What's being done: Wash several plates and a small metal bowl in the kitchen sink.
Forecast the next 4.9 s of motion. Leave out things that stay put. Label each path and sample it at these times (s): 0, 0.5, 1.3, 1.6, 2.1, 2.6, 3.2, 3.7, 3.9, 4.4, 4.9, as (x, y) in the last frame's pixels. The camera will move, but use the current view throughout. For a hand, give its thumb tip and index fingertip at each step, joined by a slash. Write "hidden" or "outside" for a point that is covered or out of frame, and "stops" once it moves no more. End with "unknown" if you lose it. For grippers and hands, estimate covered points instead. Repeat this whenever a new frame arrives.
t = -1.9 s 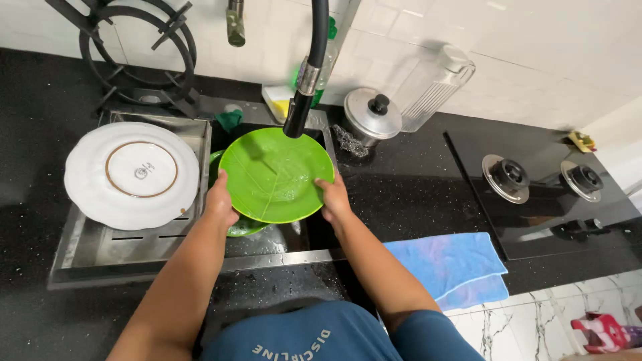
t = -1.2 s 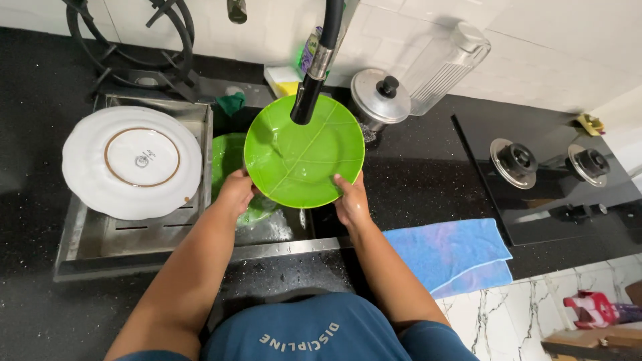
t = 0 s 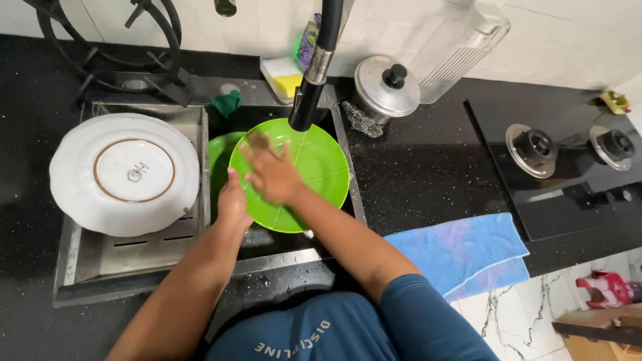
large green leaf-pattern plate: (290, 175) (276, 163) (279, 165) (280, 163) (292, 164) (278, 164) (300, 160) (318, 168) (321, 180) (255, 183) (128, 188)
left hand: (230, 169)/(248, 168) (221, 169)/(239, 163) (220, 167)/(240, 164) (224, 166)/(244, 165) (229, 163)/(241, 169) (222, 165)/(239, 166) (234, 168)/(255, 169) (285, 199)/(282, 173) (323, 246)/(326, 211) (256, 233)/(256, 226) (102, 243)/(91, 224)
right hand: (246, 177)/(242, 144) (292, 185)/(300, 152) (272, 220)/(254, 191) (296, 172)/(300, 135) (251, 191)/(234, 162) (304, 162)/(310, 132) (338, 174)/(341, 144) (346, 192)/(358, 150) (348, 195)/(357, 163) (336, 221)/(322, 192) (322, 230)/(311, 218)

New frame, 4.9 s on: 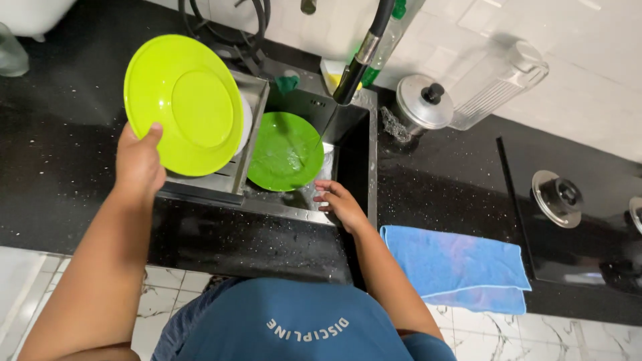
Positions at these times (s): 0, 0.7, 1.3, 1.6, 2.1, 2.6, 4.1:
large green leaf-pattern plate: (185, 105) (172, 121) (169, 116) stops
smaller green leaf-pattern plate: (284, 151) (272, 131) (283, 105) (287, 113) (299, 95) (300, 71) (267, 40)
yellow sponge: (336, 80) (336, 80) (336, 80) (336, 80) (336, 80) (336, 80) (302, 145)
metal faucet handle: (308, 5) (308, 5) outside outside stops
left hand: (155, 123)/(153, 110) (147, 131)/(97, 101) (306, 27)/outside (314, 67)/(308, 16) (287, 167)/(276, 141) (277, 148)/(284, 157) (266, 129)/(276, 127)
right hand: (322, 194)/(316, 183) (308, 167)/(322, 156) (301, 171)/(324, 155) (302, 178)/(325, 163) (329, 167)/(331, 155) (357, 160)/(361, 148) (298, 149)/(304, 137)

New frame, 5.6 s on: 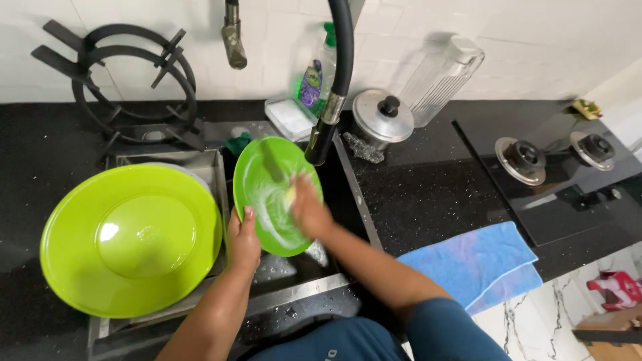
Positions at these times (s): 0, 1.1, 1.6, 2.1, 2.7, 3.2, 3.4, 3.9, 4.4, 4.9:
smaller green leaf-pattern plate: (277, 197) (294, 209) (290, 216) stops
yellow sponge: (292, 197) (300, 175) (295, 169) (297, 163) (271, 199) (266, 204) (297, 163) (299, 158) (289, 161) (272, 178)
left hand: (249, 209)/(252, 200) (274, 217)/(274, 205) (274, 228)/(274, 202) (278, 235)/(272, 202) (278, 238)/(268, 203) (279, 239)/(270, 209) (278, 237)/(270, 199) (277, 238)/(267, 198) (275, 238)/(268, 202) (274, 239)/(269, 206)
right hand: (295, 201)/(297, 177) (300, 156)/(307, 141) (295, 163)/(289, 164) (298, 164)/(287, 161) (272, 189)/(262, 186) (266, 200)/(250, 194) (294, 159)/(284, 157) (297, 155)/(292, 154) (286, 158)/(286, 144) (269, 172)/(268, 150)

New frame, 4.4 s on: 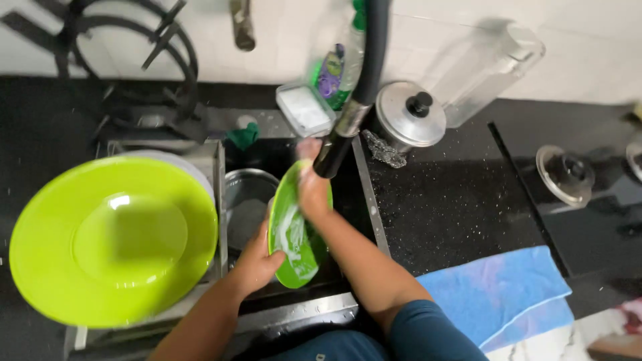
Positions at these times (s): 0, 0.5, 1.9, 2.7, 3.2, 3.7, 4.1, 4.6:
yellow sponge: (305, 167) (285, 186) hidden hidden hidden hidden (296, 183) (301, 177)
right hand: (302, 167)/(303, 148) (281, 181)/(283, 155) (309, 167)/(309, 164) (295, 184)/(292, 179) (310, 167)/(304, 165) (324, 155)/(316, 157) (287, 181)/(287, 172) (295, 176)/(296, 164)

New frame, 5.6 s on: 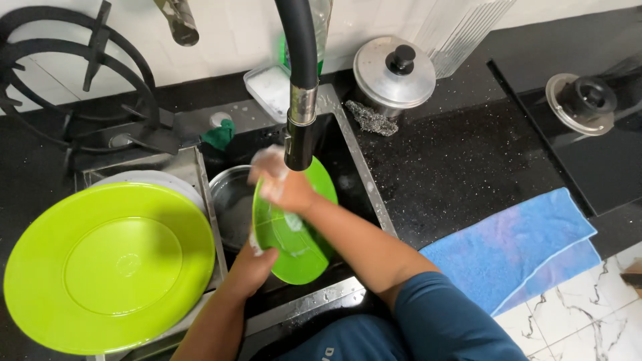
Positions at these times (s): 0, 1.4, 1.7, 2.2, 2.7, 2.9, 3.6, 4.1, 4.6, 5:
smaller green leaf-pattern plate: (295, 220) (253, 195) (240, 185) (248, 191) (286, 215) (284, 213) (256, 192) (273, 216) (306, 218) (290, 218)
yellow sponge: (266, 183) (275, 194) (281, 193) (279, 184) (249, 165) (236, 189) (266, 244) (325, 223) (356, 172) (262, 205)
left hand: (278, 252)/(281, 226) (228, 226)/(224, 205) (220, 227)/(213, 206) (224, 226)/(220, 206) (247, 227)/(252, 209) (245, 226)/(250, 209) (218, 217)/(216, 199) (232, 218)/(224, 196) (256, 231)/(260, 229) (246, 230)/(252, 228)
right hand: (260, 177)/(257, 173) (279, 205)/(283, 174) (287, 206)/(284, 178) (289, 194)/(289, 162) (252, 179)/(231, 154) (252, 175)/(242, 144) (267, 273)/(249, 219) (315, 233)/(304, 217) (342, 174)/(342, 153) (261, 228)/(248, 196)

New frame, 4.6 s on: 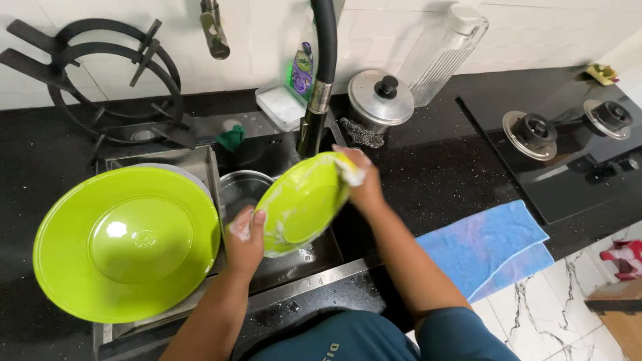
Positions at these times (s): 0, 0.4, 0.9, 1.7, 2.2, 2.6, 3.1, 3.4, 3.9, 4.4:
smaller green leaf-pattern plate: (303, 204) (289, 206) (282, 209) (263, 189) (274, 194) (287, 203) (285, 201) (290, 206) (292, 213) (293, 222)
yellow sponge: (347, 166) (270, 183) (283, 171) (287, 194) (288, 178) (266, 181) (254, 200) (247, 206) (264, 192) (270, 198)
left hand: (260, 213)/(262, 215) (250, 214)/(255, 213) (247, 213)/(252, 213) (224, 208)/(229, 208) (226, 206)/(232, 201) (242, 205)/(252, 202) (239, 207)/(252, 205) (244, 206)/(256, 206) (261, 210)/(265, 212) (267, 217)/(268, 221)
right hand: (335, 167)/(336, 150) (267, 203)/(259, 176) (277, 165)/(271, 148) (285, 205)/(293, 174) (284, 186)/(289, 158) (259, 184)/(256, 153) (257, 209)/(245, 178) (248, 213)/(252, 178) (276, 179)/(259, 162) (276, 187)/(262, 178)

